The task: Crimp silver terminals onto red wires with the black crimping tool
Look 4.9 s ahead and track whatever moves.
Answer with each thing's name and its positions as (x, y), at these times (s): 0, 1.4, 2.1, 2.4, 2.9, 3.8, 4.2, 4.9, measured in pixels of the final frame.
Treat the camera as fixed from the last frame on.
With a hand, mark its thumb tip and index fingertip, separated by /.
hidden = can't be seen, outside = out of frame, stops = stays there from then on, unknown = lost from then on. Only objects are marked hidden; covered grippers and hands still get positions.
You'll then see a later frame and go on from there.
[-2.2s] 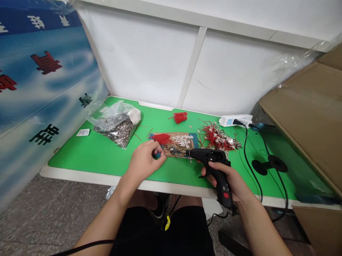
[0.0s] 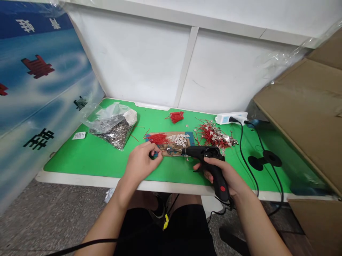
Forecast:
black gun-shaped tool with red button: (214, 166) (235, 162) (241, 164) (244, 165) stops
short red wire: (162, 150) (162, 151) (162, 151) (171, 149) hidden hidden hidden hidden
left hand: (159, 154)/(158, 156) (160, 153)/(156, 157) (161, 153)/(160, 155) (172, 147)/(171, 149) (190, 153)/(190, 146) (188, 155)/(192, 143) (190, 154)/(193, 143) (189, 154)/(193, 146)
right hand: (203, 157)/(194, 168) (234, 156)/(223, 154) (242, 156)/(228, 153) (247, 156)/(233, 153) (252, 157)/(235, 151) (249, 156)/(232, 150) stops

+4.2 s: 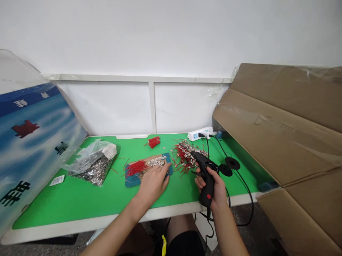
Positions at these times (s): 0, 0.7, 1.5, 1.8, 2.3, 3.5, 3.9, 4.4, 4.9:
short red wire: hidden hidden hidden hidden hidden hidden (130, 167) (137, 176) (137, 177)
left hand: (167, 176)/(169, 164) (166, 176)/(170, 167) (168, 177)/(171, 172) (162, 178)/(164, 172) (162, 181)/(163, 179) (133, 171)/(135, 171) (130, 169)/(130, 169) (134, 178)/(134, 180) (135, 180)/(134, 182)
right hand: (207, 168)/(197, 165) (207, 168)/(197, 165) (207, 168)/(197, 165) (206, 167)/(197, 164) (206, 168)/(197, 165) (205, 168)/(196, 166) (205, 168)/(196, 166) (204, 169)/(196, 167) (199, 171)/(191, 175)

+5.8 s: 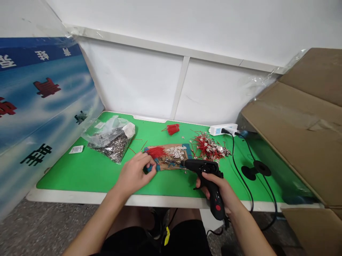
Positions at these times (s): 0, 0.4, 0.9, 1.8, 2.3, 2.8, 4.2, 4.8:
black gun-shaped tool with red button: (211, 180) (211, 180) (211, 180) (211, 179) (211, 178) (211, 179) (227, 178) (231, 175)
left hand: (154, 166)/(153, 168) (154, 166)/(152, 169) (154, 166)/(152, 169) (153, 166)/(152, 169) (154, 166)/(152, 168) (154, 165)/(153, 168) (155, 166)/(153, 168) (160, 159)/(160, 159)
right hand: (201, 172)/(197, 186) (201, 172)/(196, 185) (200, 172)/(196, 185) (200, 171)/(199, 187) (200, 172)/(197, 185) (200, 171)/(196, 184) (224, 168)/(214, 168) (232, 168)/(219, 163)

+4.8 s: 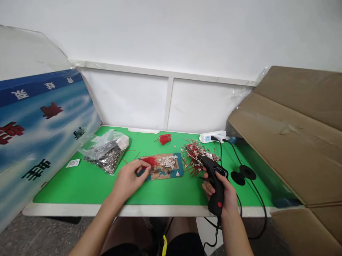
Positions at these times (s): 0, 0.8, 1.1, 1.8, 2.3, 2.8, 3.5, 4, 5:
left hand: (150, 168)/(150, 168) (176, 178)/(176, 173) (178, 176)/(177, 170) (177, 176)/(177, 171) (171, 174)/(172, 173) (162, 170)/(161, 170) (143, 166)/(141, 167) (135, 163)/(135, 167) (139, 165)/(137, 166)

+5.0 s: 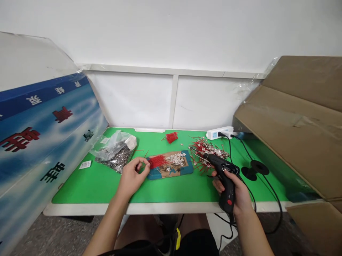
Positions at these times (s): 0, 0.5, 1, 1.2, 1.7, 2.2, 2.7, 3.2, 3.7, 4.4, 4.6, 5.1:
black gun-shaped tool with red button: (226, 178) (226, 179) (226, 178) (226, 178) (225, 179) (225, 180) (223, 179) (211, 185) stops
short red wire: (150, 164) (150, 162) (151, 163) (158, 167) (160, 169) (161, 170) stops
left hand: (149, 164)/(147, 165) (149, 162)/(144, 171) (150, 164)/(148, 170) (155, 169)/(155, 169) (158, 171)/(158, 170) (158, 171)/(157, 172) (159, 172)/(159, 173) (160, 172)/(158, 175) stops
right hand: (224, 171)/(214, 168) (225, 171)/(215, 168) (225, 171)/(215, 169) (225, 171)/(215, 169) (224, 171)/(214, 169) (223, 171)/(215, 171) (221, 172)/(213, 171) (203, 178)/(200, 189) (201, 178)/(198, 189) stops

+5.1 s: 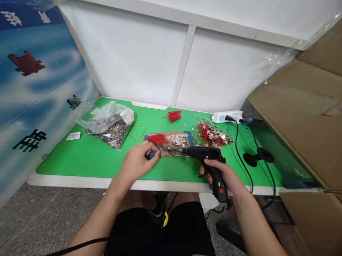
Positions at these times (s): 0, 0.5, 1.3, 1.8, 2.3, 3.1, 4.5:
right hand: (203, 159)/(201, 172) (203, 159)/(201, 170) (203, 157)/(196, 168) stops

